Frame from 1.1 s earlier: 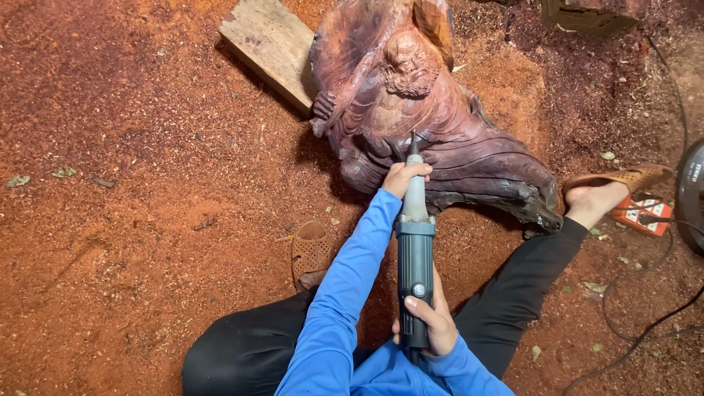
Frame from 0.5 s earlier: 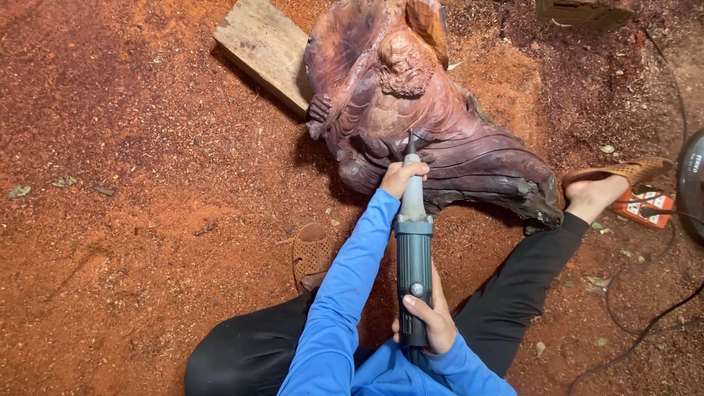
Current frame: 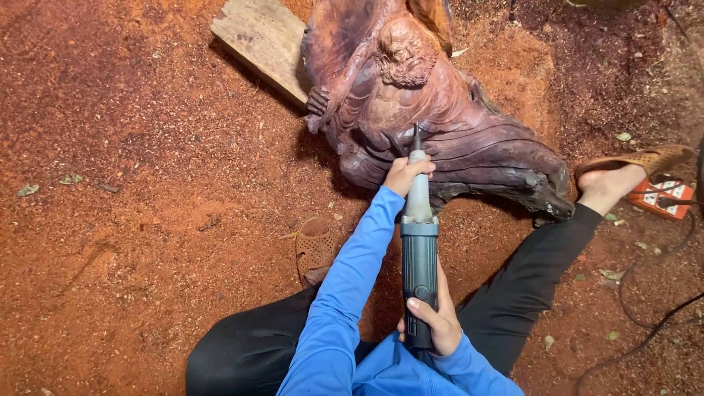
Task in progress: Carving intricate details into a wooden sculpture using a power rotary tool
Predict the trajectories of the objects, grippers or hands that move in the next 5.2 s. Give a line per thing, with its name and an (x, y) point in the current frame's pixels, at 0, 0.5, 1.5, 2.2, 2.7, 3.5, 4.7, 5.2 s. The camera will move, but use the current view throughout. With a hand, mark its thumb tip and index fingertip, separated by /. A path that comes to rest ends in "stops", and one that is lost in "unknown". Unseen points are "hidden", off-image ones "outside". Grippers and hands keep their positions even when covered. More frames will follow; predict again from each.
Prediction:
green and grey rotary tool: (419, 242) (440, 244) (446, 244) (451, 238) (449, 235) (450, 235) (471, 231) (471, 229)
left hand: (432, 166)/(433, 163) (450, 171)/(440, 172) (456, 175)/(442, 166) (455, 175)/(445, 160) (452, 174)/(446, 160) (450, 175)/(448, 162) (463, 171)/(455, 162) (460, 171)/(456, 161)
right hand: (410, 299)/(437, 254) (435, 300)/(463, 251) (441, 299)/(468, 252) (448, 294)/(475, 248) (450, 293)/(475, 246) (451, 293)/(476, 245) (477, 289)/(497, 239) (479, 288)/(499, 236)

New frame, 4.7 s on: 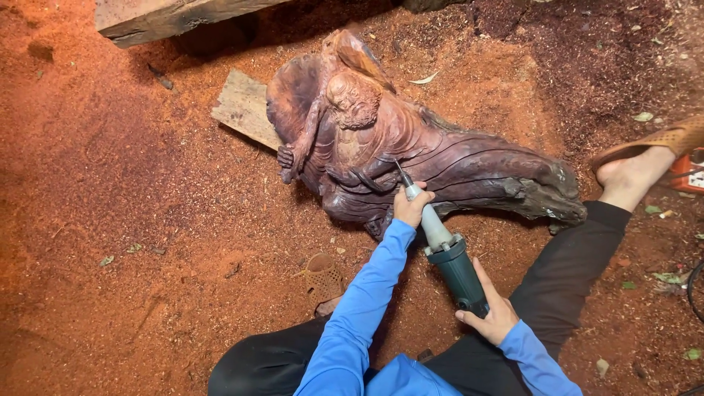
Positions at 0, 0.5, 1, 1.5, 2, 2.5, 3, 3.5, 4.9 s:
green and grey rotary tool: (448, 253) (447, 251) (450, 250) (454, 247) (458, 243) (462, 241) (462, 241) (463, 243) (469, 254)
left hand: (431, 195)/(425, 187) (429, 196)/(426, 186) (433, 193)/(427, 186) (435, 191)/(429, 186) (441, 184)/(426, 186) (445, 181)/(427, 185) (444, 183)/(425, 184) (447, 185)/(437, 191) (470, 188)/(458, 190)
right hand: (459, 314)/(476, 258) (460, 312)/(476, 256) (463, 311)/(479, 255) (473, 308)/(484, 250) (477, 305)/(489, 248) (482, 302)/(492, 246) (482, 303)/(492, 246) (481, 304)/(493, 248) (468, 317)/(494, 264)

